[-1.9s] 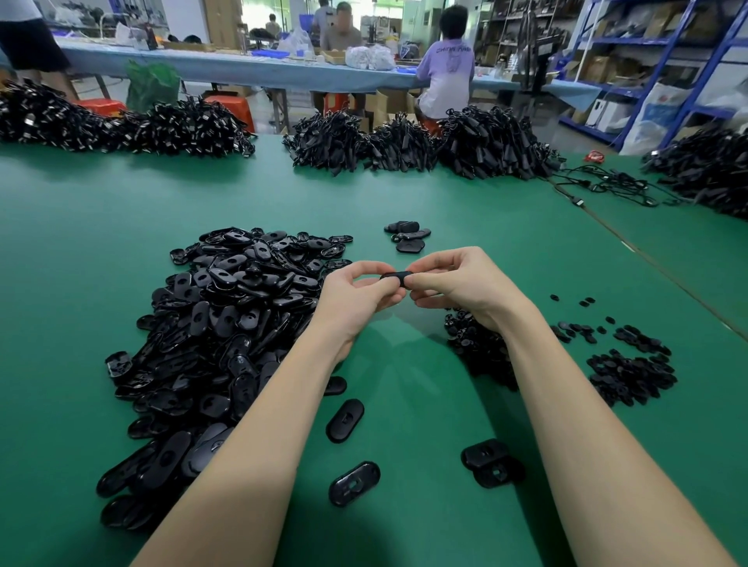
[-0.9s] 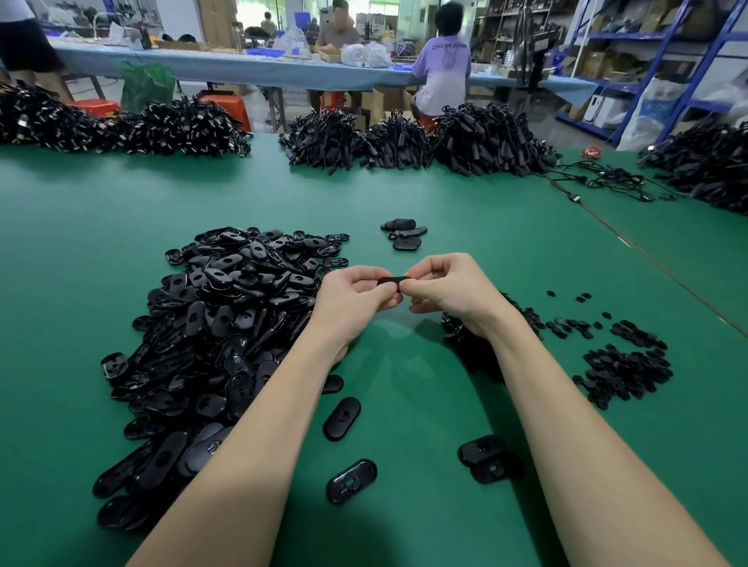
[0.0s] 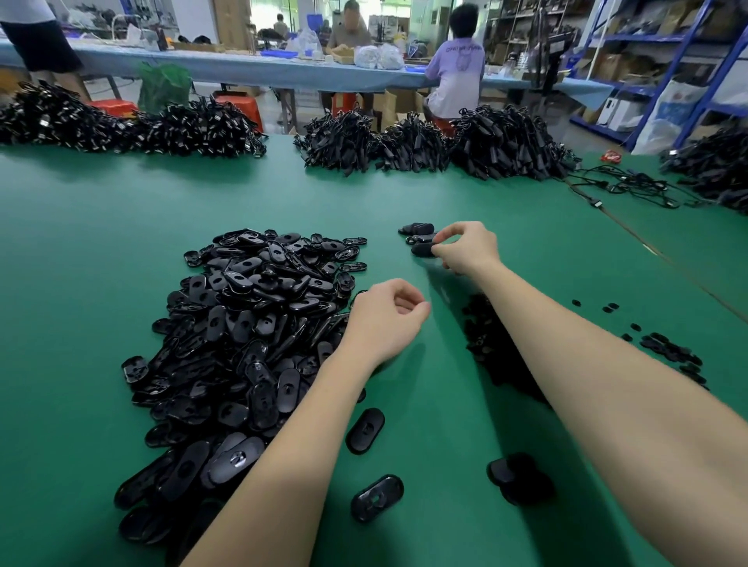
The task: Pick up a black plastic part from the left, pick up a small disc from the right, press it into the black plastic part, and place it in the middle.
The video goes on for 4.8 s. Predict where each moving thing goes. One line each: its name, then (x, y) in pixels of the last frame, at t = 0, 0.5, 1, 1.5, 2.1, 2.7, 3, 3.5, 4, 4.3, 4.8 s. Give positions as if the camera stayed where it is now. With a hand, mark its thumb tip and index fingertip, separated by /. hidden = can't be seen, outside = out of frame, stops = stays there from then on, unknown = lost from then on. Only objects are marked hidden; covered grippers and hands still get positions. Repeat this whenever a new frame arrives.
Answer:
black oval plastic part: (358, 297) (358, 297) (368, 282) (432, 291) (423, 296) (426, 295) (427, 296) (427, 296) (423, 294) stops
left hand: (424, 303)/(423, 304) (443, 315)/(441, 312) (441, 320)/(442, 319) (424, 281)/(428, 290) (409, 306)/(420, 292) (414, 304)/(419, 292) (411, 305)/(419, 294) (410, 305)/(418, 294) (418, 302)/(420, 292) stops
right hand: (439, 249)/(433, 244) (400, 269)/(398, 272) (368, 284)/(379, 280) (436, 297)/(435, 288) (460, 317)/(456, 312) (441, 296)/(436, 287) (442, 293)/(429, 286) (438, 289)/(439, 286) (431, 290)/(431, 288) (428, 289)/(430, 288) (424, 290)/(429, 289)

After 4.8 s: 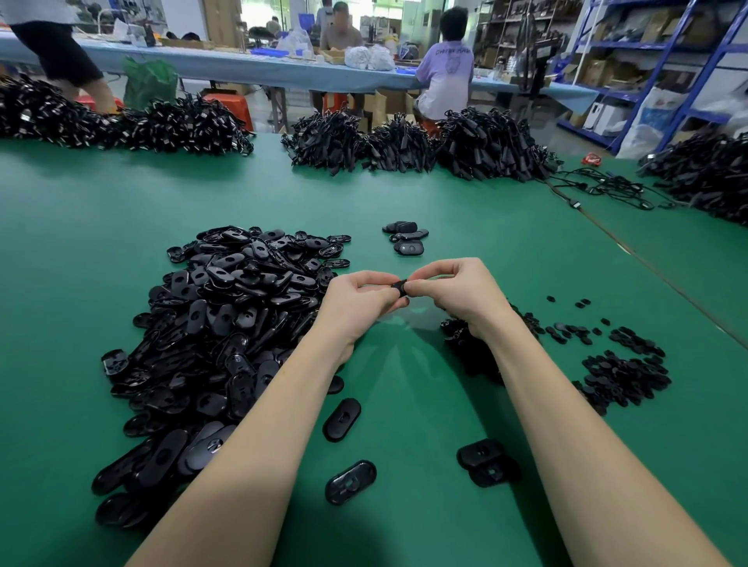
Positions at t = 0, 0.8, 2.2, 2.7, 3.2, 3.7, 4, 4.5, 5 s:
black oval plastic part: (400, 288) (402, 287) (397, 262) (409, 240) stops
black oval plastic part: hidden hidden hidden hidden hidden (370, 258) (394, 285) stops
left hand: (397, 297)/(399, 285) (399, 296)/(398, 286) (382, 275)/(373, 267) (375, 261)/(379, 280) (418, 304)/(410, 302) (410, 289)/(393, 305) (387, 265)/(382, 275) (388, 291)/(389, 278) (387, 293)/(388, 275)
right hand: (404, 286)/(409, 284) (405, 292)/(410, 289) (405, 270)/(405, 259) (407, 245)/(417, 238) (331, 270)/(346, 281) (383, 267)/(385, 272) (407, 290)/(409, 286) (434, 329)/(437, 317) (426, 296)/(425, 298)

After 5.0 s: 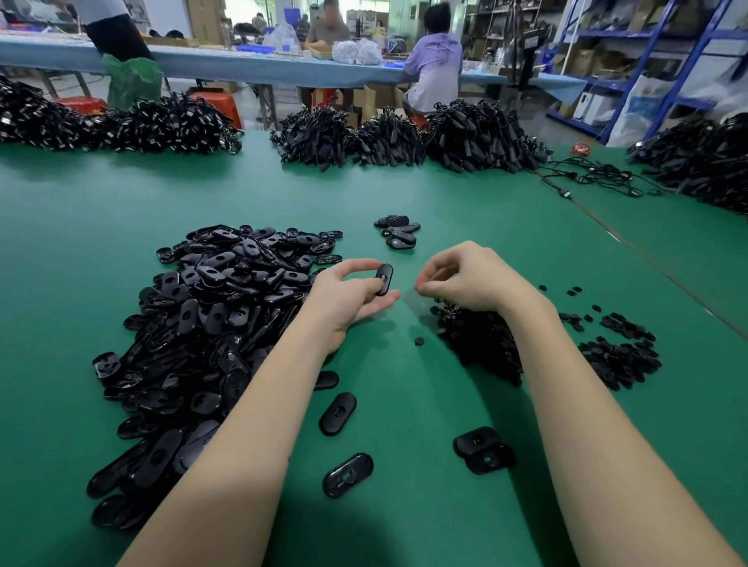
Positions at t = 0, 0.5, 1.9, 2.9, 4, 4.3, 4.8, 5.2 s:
black oval plastic part: (383, 279) (387, 276) (387, 278) (386, 278) (400, 242) stops
small black disc: (416, 289) (394, 269) hidden hidden hidden hidden hidden hidden
left hand: (380, 287)/(380, 269) (385, 282)/(380, 271) (385, 287)/(383, 275) (386, 286)/(385, 278) (376, 272)/(374, 273) (382, 276)/(383, 277) (338, 293)/(324, 269) (329, 280)/(341, 265)
right hand: (418, 288)/(418, 290) (404, 273)/(396, 270) (390, 275)/(393, 274) (391, 285)/(397, 282) (405, 242)/(409, 240) (410, 242)/(415, 231) (403, 273)/(401, 277) (408, 278)/(405, 283)

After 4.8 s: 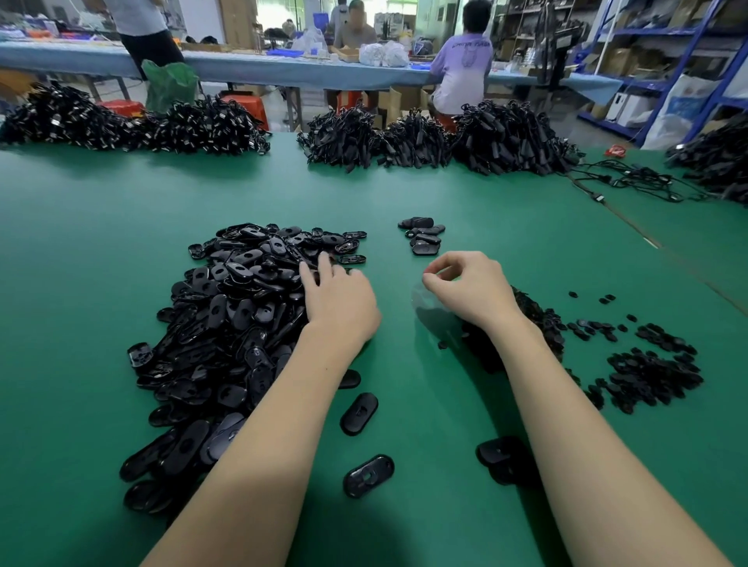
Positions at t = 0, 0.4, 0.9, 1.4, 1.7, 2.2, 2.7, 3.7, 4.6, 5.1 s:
black oval plastic part: hidden hidden (410, 272) (417, 277) (426, 275) (425, 276) (420, 275) (403, 277) (409, 284) (409, 275)
small black disc: (442, 344) (442, 344) (444, 345) (432, 299) (434, 270) (428, 272) hidden hidden hidden hidden
left hand: (362, 293)/(348, 270) (354, 281)/(366, 266) (407, 279)/(404, 252) (412, 294)/(415, 264) (424, 285)/(424, 269) (419, 285)/(425, 268) (414, 282)/(422, 267) (405, 285)/(410, 278) (408, 294)/(412, 285) (406, 289)/(410, 273)
right hand: (428, 275)/(426, 279) (433, 281)/(430, 286) (444, 343)/(435, 331) (434, 304)/(434, 300) (436, 270)/(438, 269) (432, 273)/(432, 273) (425, 272)/(424, 273) (411, 284)/(417, 283) (413, 297)/(422, 292) (417, 281)/(423, 276)

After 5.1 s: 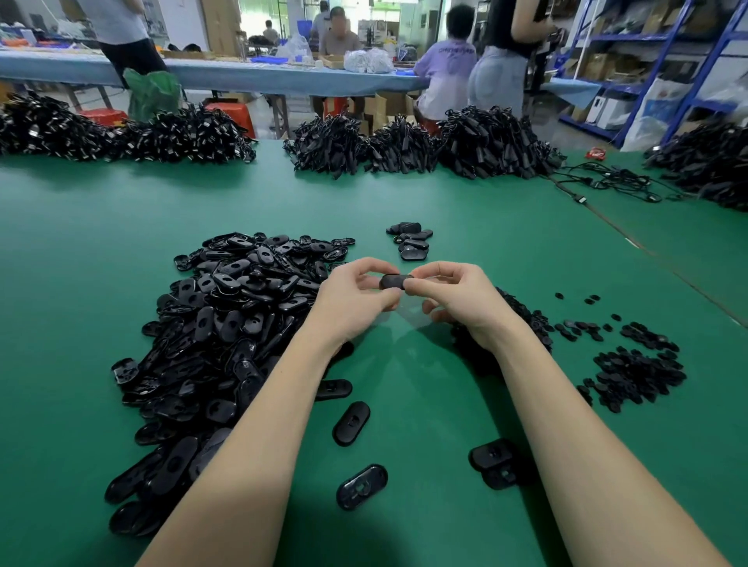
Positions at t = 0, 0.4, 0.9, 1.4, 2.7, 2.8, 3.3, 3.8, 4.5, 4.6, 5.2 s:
black oval plastic part: (396, 282) (402, 267) (420, 243) (413, 249) stops
black oval plastic part: hidden hidden hidden hidden (399, 297) (401, 299) (406, 297) (392, 284) (377, 282) (377, 281) (383, 278)
small black disc: hidden hidden hidden hidden hidden hidden (438, 297) (413, 276) (398, 277) (400, 270) (391, 273)
left hand: (395, 294)/(398, 278) (398, 273)/(397, 260) (416, 230)/(409, 236) (346, 274)/(347, 260) (393, 297)/(397, 280) (393, 299)/(397, 283) (396, 304)/(397, 292) (391, 298)/(382, 276) (379, 282)/(379, 272) (375, 280)/(380, 270) (372, 275)/(378, 272)
right hand: (405, 286)/(411, 282) (420, 273)/(423, 278) (417, 292)/(423, 298) (419, 294)/(422, 301) (438, 307)/(439, 308) (440, 315)/(439, 312) (448, 297)/(438, 299) (415, 270)/(414, 271) (402, 278)/(399, 275) (403, 271)/(400, 270) (394, 273)/(394, 274)

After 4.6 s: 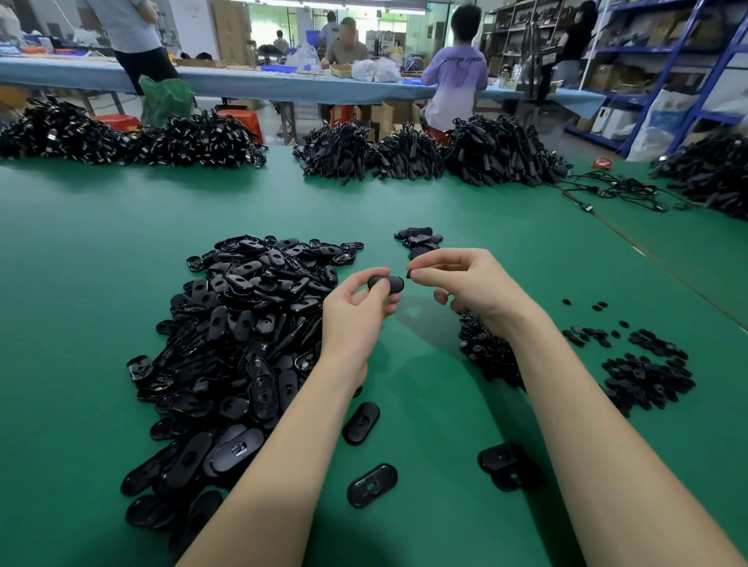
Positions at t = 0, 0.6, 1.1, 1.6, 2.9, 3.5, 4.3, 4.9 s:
black oval plastic part: (387, 284) (393, 281) (393, 281) (398, 286) (394, 288) (427, 242) (428, 255) (428, 255)
left hand: (385, 283)/(390, 273) (381, 278)/(387, 275) (385, 279)/(390, 277) (390, 284)/(396, 281) (395, 290)/(391, 281) (417, 312)/(419, 315) (391, 308)/(382, 286) (368, 288)/(385, 283)
right hand: (412, 275)/(409, 273) (403, 276)/(403, 277) (400, 279)/(402, 279) (400, 281)/(408, 280) (402, 289)/(407, 285) (430, 240)/(432, 238) (419, 297)/(420, 299) (433, 299)/(436, 303)

